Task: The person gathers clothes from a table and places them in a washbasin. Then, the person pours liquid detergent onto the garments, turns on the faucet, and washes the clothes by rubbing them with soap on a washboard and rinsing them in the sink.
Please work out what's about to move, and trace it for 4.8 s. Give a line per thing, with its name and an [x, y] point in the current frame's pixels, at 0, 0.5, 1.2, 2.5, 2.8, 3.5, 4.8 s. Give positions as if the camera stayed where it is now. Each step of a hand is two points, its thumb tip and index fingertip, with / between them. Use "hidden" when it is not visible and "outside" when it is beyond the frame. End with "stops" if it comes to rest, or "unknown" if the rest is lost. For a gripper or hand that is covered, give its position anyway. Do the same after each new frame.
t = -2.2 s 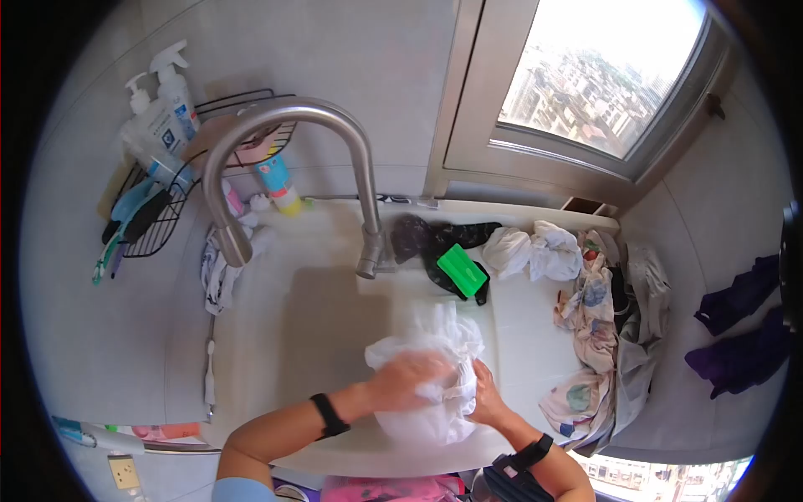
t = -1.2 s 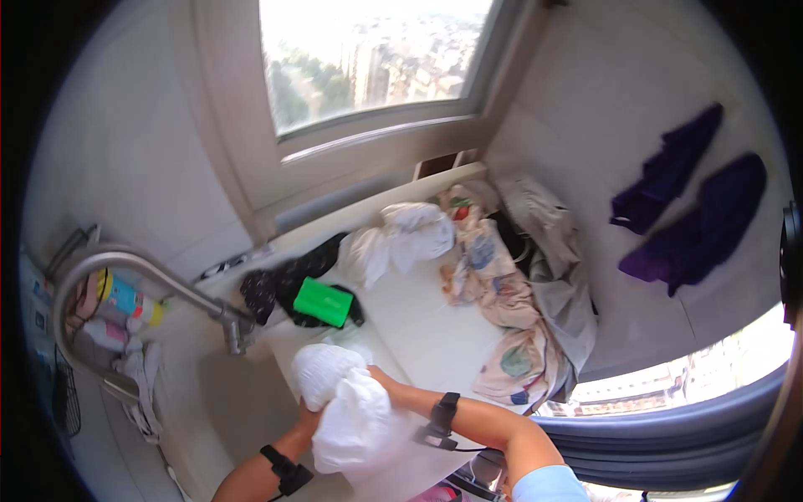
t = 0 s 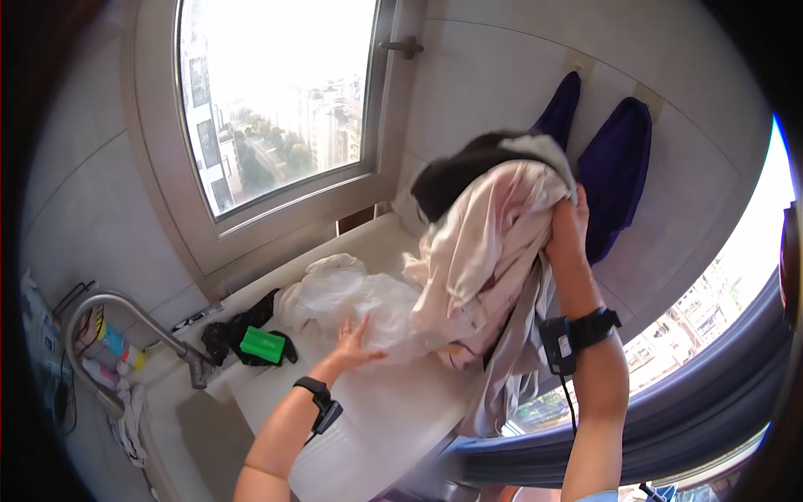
bundle of gray and floral clothes: [489, 251] [180, 251] [222, 454] stops
left hand: [385, 358]/[366, 315] [244, 405]/[189, 298] outside unknown
right hand: [553, 190]/[557, 181] outside/[487, 439] outside/[242, 490] unknown

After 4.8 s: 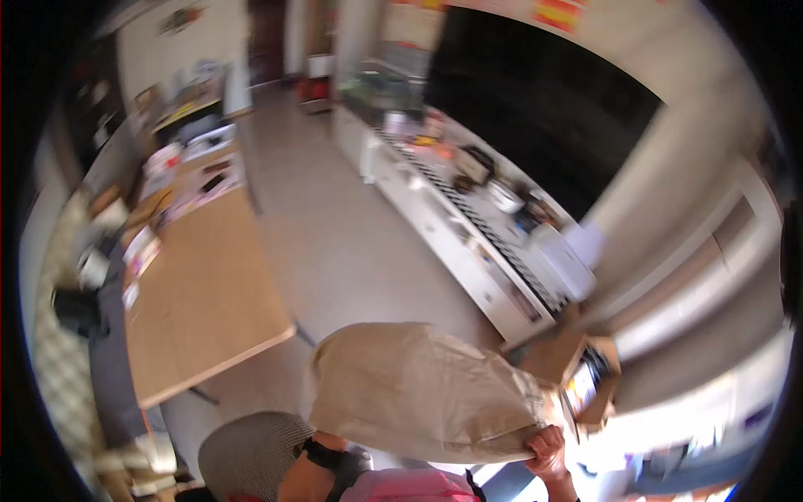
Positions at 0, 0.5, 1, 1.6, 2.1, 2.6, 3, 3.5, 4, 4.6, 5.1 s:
khaki trousers: [420, 392] [610, 491] outside [685, 486] [712, 426] [720, 376] [707, 386] stops
yellow and blue detergent bottle: [723, 315] [723, 315] [723, 315] [723, 315] [723, 315] [723, 315] [723, 315] [722, 313] [730, 340] [737, 372] [733, 367]
right hand: [528, 452]/[531, 445] outside outside unknown

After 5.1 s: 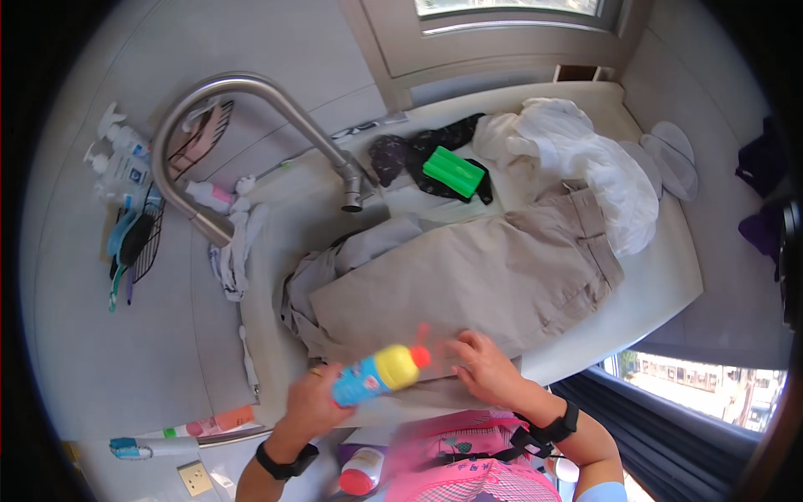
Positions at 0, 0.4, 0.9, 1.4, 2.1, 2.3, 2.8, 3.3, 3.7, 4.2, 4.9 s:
khaki trousers: [464, 289] [464, 289] [464, 289] [464, 289] [464, 289] [464, 289] [464, 289] [464, 289] [464, 289] [463, 293] [307, 230]
yellow and blue detergent bottle: [370, 378] [386, 344] [397, 336] [396, 338] [278, 243] [258, 192] [233, 153] [237, 155] stops
left hand: [354, 406]/[344, 371] [353, 358]/[360, 333] [355, 351]/[370, 325] [356, 349]/[368, 330] [303, 263]/[285, 251] [283, 193]/[270, 193] [247, 142]/[225, 153] [262, 164]/[237, 166] [401, 336]/[402, 324] [405, 357]/[446, 362] [72, 133]/[147, 84]
right hand: [457, 369]/[452, 349] [465, 371]/[460, 347] [467, 369]/[464, 349] [476, 347]/[468, 332] [456, 298]/[440, 277] [469, 307]/[457, 296] [500, 320]/[494, 313] [494, 336]/[488, 328] [486, 369]/[481, 376] [471, 361]/[467, 379] [399, 402]/[384, 378]

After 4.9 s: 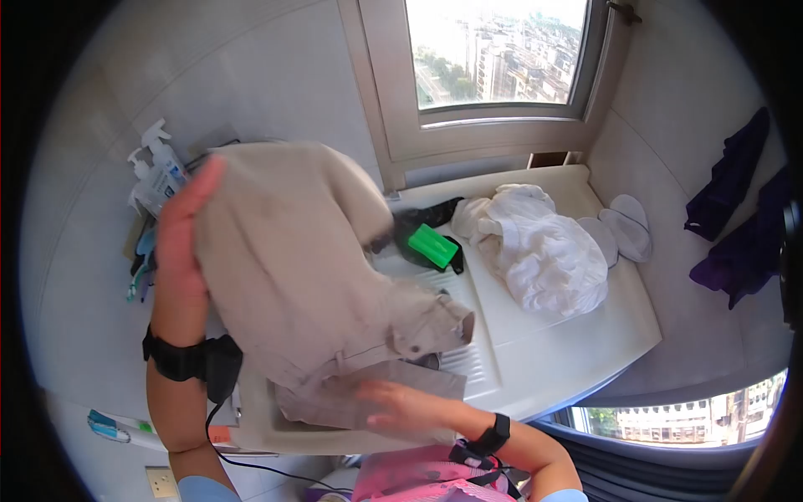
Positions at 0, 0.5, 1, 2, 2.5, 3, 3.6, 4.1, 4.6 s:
khaki trousers: [314, 276] [380, 361] [374, 351] [383, 344] [380, 348] [377, 349] [381, 359] [370, 349] [350, 356]
left hand: [216, 160]/[269, 156] [383, 372]/[406, 355] [354, 329]/[376, 319] [399, 361]/[409, 358] [384, 352]/[399, 350] [377, 359]/[393, 361] [342, 358]/[369, 347] [338, 365]/[356, 360] [246, 291]/[251, 284]
right hand: [374, 417]/[363, 397] [416, 350]/[406, 344] [415, 316]/[401, 319] [381, 367]/[392, 365] [394, 334]/[400, 333] [360, 393]/[369, 394] [401, 333]/[411, 342] [358, 344]/[371, 349] [345, 267]/[334, 255]

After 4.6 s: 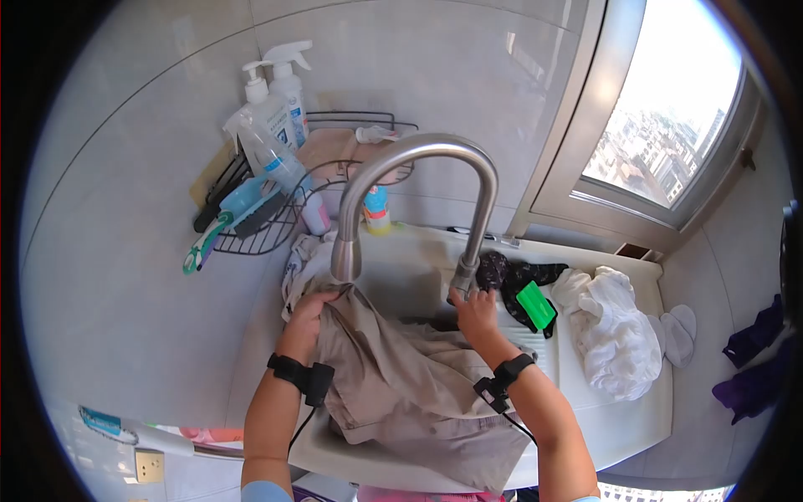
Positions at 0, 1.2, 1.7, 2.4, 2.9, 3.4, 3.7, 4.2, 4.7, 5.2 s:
khaki trousers: [408, 383] [400, 377] [410, 388] [459, 393] [479, 415] [491, 426] [485, 420] [482, 398] [417, 395] [399, 373]
left hand: [335, 292]/[341, 284] [336, 288]/[343, 280] [393, 330]/[399, 315] [430, 376]/[441, 379] [483, 426]/[484, 409] [430, 406]/[449, 397] [429, 404]/[452, 399] [456, 396]/[466, 394] [352, 361]/[350, 332] [348, 308]/[350, 299]
right hand: [462, 305]/[455, 289] [475, 307]/[451, 293] [400, 301]/[396, 290] [426, 385]/[430, 390] [495, 403]/[488, 400] [516, 396]/[502, 409] [492, 438]/[485, 427] [449, 430]/[461, 436] [481, 323]/[477, 310] [461, 309]/[448, 293]

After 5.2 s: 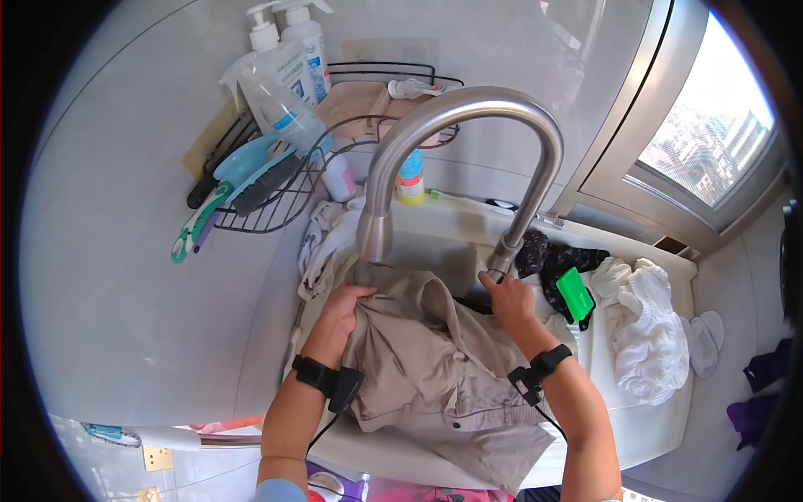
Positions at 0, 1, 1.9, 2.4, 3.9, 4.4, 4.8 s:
bundle of gray and floral clothes: [584, 404] [584, 404] [584, 404] [584, 404] [584, 404] [584, 404] [512, 322]
khaki trousers: [427, 364] [419, 366] [438, 368] [455, 370] [520, 393] [447, 367] [421, 361]
left hand: [373, 289]/[375, 277] [361, 258]/[364, 262] [353, 250]/[363, 253] [395, 247]/[397, 250] [486, 383]/[483, 366] [409, 392]/[418, 355] [402, 331]/[413, 315]
right hand: [498, 294]/[485, 275] [369, 267]/[368, 267] [434, 292]/[433, 283] [515, 291]/[513, 289] [457, 426]/[465, 423] [460, 426]/[453, 382] [430, 379]/[429, 344]

